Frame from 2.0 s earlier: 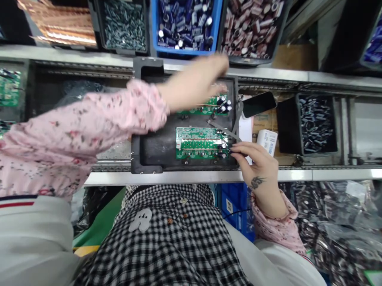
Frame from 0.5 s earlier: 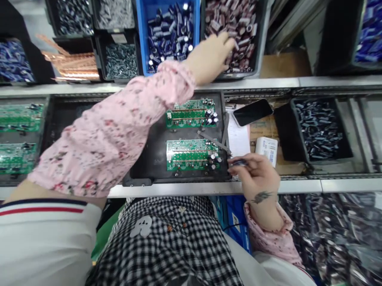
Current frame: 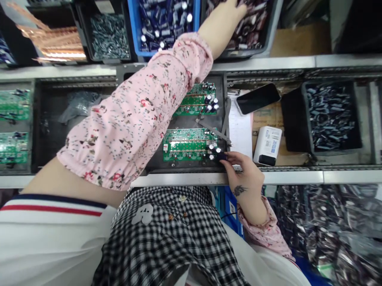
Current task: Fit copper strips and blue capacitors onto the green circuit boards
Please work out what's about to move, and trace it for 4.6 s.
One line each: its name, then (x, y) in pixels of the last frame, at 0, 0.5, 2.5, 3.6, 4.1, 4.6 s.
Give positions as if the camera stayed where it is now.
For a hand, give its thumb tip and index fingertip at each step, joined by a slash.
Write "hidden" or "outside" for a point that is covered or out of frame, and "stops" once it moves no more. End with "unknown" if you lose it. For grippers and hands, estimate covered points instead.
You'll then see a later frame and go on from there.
black tray with two circuit boards: (172, 123) (172, 123) (172, 123) (172, 123) (172, 123) (180, 127)
black tray with two circuit boards: (13, 127) (13, 127) (13, 127) outside (53, 134) (85, 131)
right hand: (223, 159)/(222, 154) (218, 161)/(217, 159) (192, 109)/(190, 110) (177, 111)/(179, 111) (174, 112)/(177, 108) (142, 169)/(138, 149)

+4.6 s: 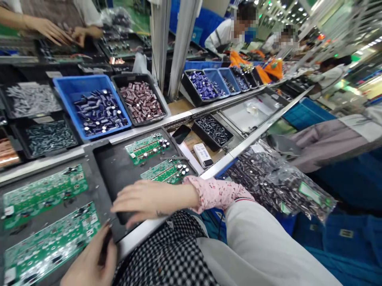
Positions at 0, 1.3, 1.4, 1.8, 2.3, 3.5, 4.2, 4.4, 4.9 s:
black tray with two circuit boards: (48, 222) (118, 183) stops
small grey component: hidden hidden hidden hidden hidden hidden (126, 146) (133, 155) (159, 173)
left hand: (117, 236)/(121, 225) (46, 113)/(45, 110) (44, 112)/(49, 109) (48, 109)/(52, 109) (109, 137)/(110, 137) (49, 110)/(46, 109) (120, 146)/(118, 145) (130, 156)/(127, 158) (70, 138)/(74, 133)
right hand: (125, 223)/(113, 208) (154, 151)/(154, 147) (156, 149)/(157, 147) (151, 157)/(151, 149) (154, 150)/(154, 144) (145, 144)/(147, 147) (143, 145)/(144, 147) (135, 154)/(133, 149) (160, 171)/(162, 173)

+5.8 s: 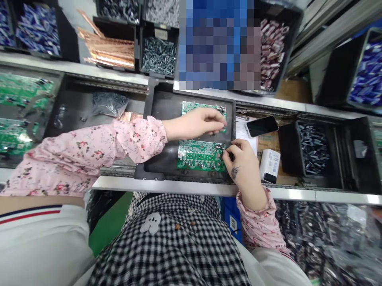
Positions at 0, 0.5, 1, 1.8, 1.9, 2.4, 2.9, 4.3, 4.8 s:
left hand: (222, 125)/(224, 127) (218, 130)/(219, 132) (217, 131)/(217, 134) (217, 130)/(217, 131) (217, 130)/(218, 131) (218, 133)/(219, 134) (188, 65)/(192, 68) unknown
right hand: (224, 151)/(223, 155) (225, 151)/(224, 155) (224, 151)/(223, 155) (225, 150)/(224, 154) (224, 150)/(223, 154) (223, 140)/(222, 133) (228, 110)/(227, 112) (233, 106)/(230, 97) (211, 119)/(212, 118)

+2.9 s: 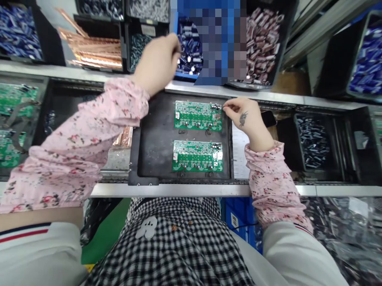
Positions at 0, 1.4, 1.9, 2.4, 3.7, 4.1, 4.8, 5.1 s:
copper strip: hidden hidden hidden hidden (127, 41) (199, 131) (183, 127) (193, 112)
copper strip: hidden hidden hidden hidden hidden hidden (187, 113) (171, 90)
right hand: (224, 107)/(222, 109) (228, 103)/(225, 94) (205, 119)/(206, 117) (237, 112)/(229, 113) (225, 149)/(222, 150) (222, 147)/(220, 139) (193, 128)/(189, 124) (200, 114)/(195, 115)

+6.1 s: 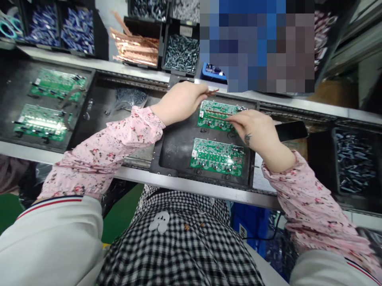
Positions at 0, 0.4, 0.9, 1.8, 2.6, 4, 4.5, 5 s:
copper strip: (209, 92) (198, 93) (217, 137) (219, 151) (216, 160) (220, 154) stops
left hand: (205, 97)/(206, 100) (192, 100)/(196, 97) (219, 122)/(225, 123) (219, 156)/(218, 147) (207, 167)/(200, 170) (261, 55)/(249, 32) unknown
right hand: (229, 121)/(224, 122) (226, 124)/(221, 127) (225, 142)/(219, 141) (224, 158)/(219, 156) (222, 167)/(214, 165) (252, 123)/(249, 125) (250, 122)/(250, 123) (263, 115)/(264, 112)

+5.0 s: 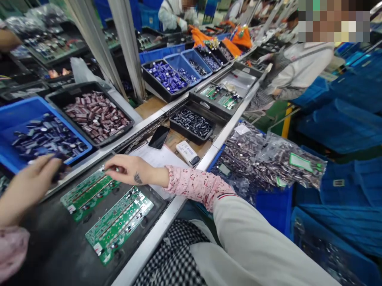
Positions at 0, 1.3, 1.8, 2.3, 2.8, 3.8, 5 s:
handful of blue capacitors: (58, 172) (107, 216) (102, 217) (117, 220) (120, 217) (118, 214) (114, 219)
left hand: (63, 160)/(61, 163) (109, 209)/(118, 201) (100, 199)/(108, 206) (114, 206)/(126, 204) (117, 202)/(131, 202) (120, 210)/(127, 201) (120, 211)/(123, 209)
right hand: (105, 174)/(105, 171) (117, 175)/(117, 175) (114, 188)/(99, 185) (123, 184)/(117, 185) (125, 179)/(125, 175) (124, 173)/(121, 169) (127, 180)/(125, 176)

